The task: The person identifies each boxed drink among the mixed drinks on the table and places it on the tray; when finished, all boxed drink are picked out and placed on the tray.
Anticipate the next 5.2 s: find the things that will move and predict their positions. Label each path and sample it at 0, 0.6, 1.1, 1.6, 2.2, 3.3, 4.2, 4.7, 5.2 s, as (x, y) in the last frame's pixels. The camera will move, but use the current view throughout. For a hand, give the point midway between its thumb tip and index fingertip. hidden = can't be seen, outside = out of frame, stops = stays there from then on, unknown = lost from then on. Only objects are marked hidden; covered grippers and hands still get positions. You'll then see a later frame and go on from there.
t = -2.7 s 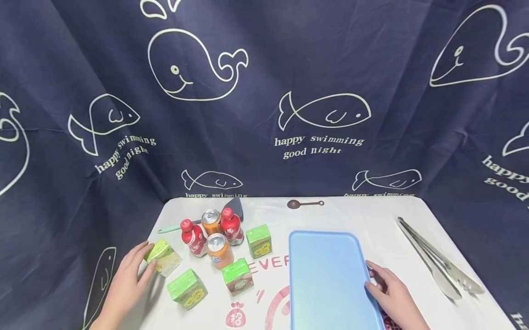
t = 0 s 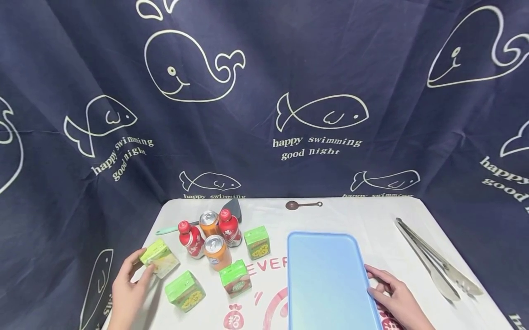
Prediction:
yellow-green and white drink carton: (160, 258) (160, 255) (163, 251) (169, 246) (180, 241) (213, 237) (243, 232) (257, 235) (272, 236)
left hand: (152, 259) (152, 255) (153, 252) (159, 246) (169, 239) (206, 232) (238, 226) (254, 230) (270, 231)

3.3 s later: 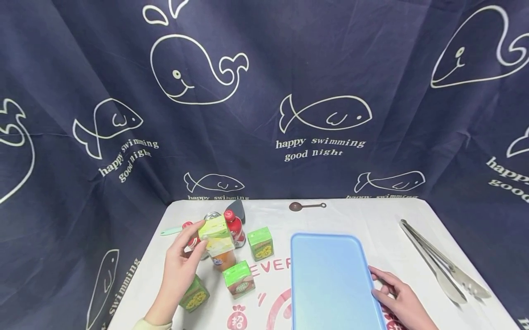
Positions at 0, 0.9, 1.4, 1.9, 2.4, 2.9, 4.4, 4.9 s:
yellow-green and white drink carton: (217, 237) (246, 232) (260, 235) (275, 236) (288, 237) (299, 240) (339, 251) (344, 249)
left hand: (210, 232) (242, 227) (257, 231) (273, 232) (287, 233) (298, 235) (338, 246) (344, 244)

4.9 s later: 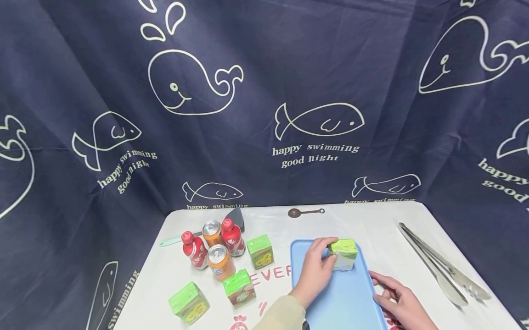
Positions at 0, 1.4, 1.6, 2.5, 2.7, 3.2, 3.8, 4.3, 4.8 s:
left hand: (343, 248) (330, 251) (324, 251) (301, 268) (291, 268) (269, 265) (230, 271) (208, 276) (198, 286)

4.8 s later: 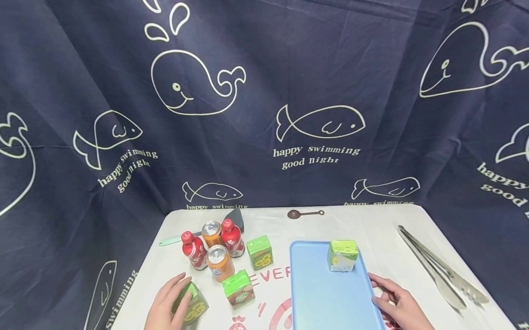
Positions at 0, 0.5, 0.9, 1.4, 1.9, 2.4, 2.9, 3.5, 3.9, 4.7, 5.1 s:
green drink carton with yellow fruit print: (191, 303) (191, 302) (190, 301) (192, 302) (194, 297) (197, 280) (206, 268) (236, 254) (253, 251) (285, 260) (300, 267)
left hand: (197, 287) (196, 294) (197, 295) (196, 296) (195, 290) (197, 274) (208, 260) (240, 249) (259, 247) (294, 255) (312, 263)

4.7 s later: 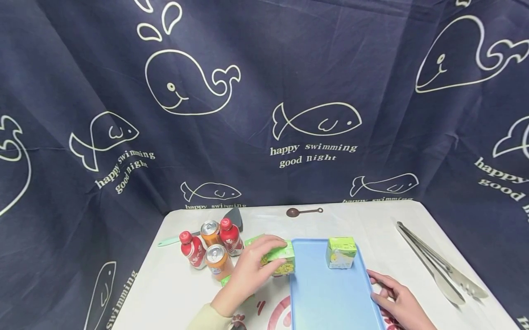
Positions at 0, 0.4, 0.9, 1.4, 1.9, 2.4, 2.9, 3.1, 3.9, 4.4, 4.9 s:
green drink carton with yellow fruit print: (281, 258) (297, 265) (315, 269) (335, 277) (348, 282) stops
left hand: (292, 254) (309, 261) (328, 264) (347, 272) (360, 278) (362, 280) (352, 279) (344, 278) (307, 278) (273, 280) (248, 284)

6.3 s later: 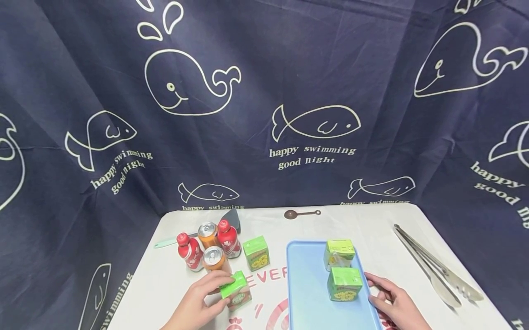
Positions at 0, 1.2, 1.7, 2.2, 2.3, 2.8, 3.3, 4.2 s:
green and red drink carton: (236, 289) (237, 287) (248, 282) (265, 270) (270, 268) (289, 259) (298, 252) (307, 249)
left hand: (237, 293) (238, 289) (248, 280) (268, 268) (272, 266) (292, 255) (301, 248) (311, 245)

